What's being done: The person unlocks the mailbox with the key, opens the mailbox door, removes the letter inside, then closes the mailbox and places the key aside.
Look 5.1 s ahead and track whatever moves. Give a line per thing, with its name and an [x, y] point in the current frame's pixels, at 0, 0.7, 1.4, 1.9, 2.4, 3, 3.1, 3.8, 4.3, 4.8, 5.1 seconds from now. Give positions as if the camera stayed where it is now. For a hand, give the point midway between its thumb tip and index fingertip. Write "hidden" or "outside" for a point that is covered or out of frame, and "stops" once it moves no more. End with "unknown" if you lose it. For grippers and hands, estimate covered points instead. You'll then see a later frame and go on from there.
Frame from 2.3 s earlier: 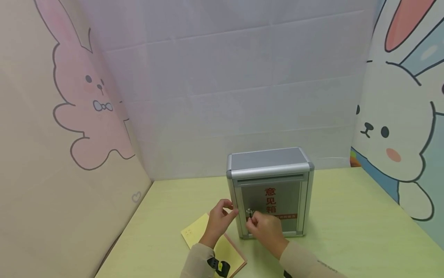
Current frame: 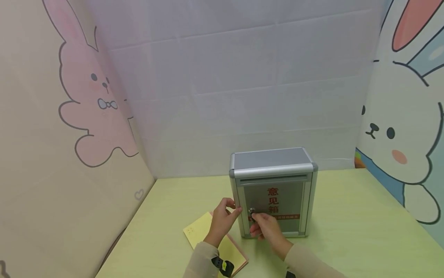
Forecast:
small key with black head: [253, 215] [252, 216] [252, 216] [252, 216] [252, 216] [251, 217] [251, 217] [252, 223] [256, 232] [258, 238] [259, 241]
right hand: [250, 219] [250, 220] [252, 219] [251, 220] [252, 220] [251, 223] [251, 223] [253, 228] [256, 236] [259, 240] [260, 244]

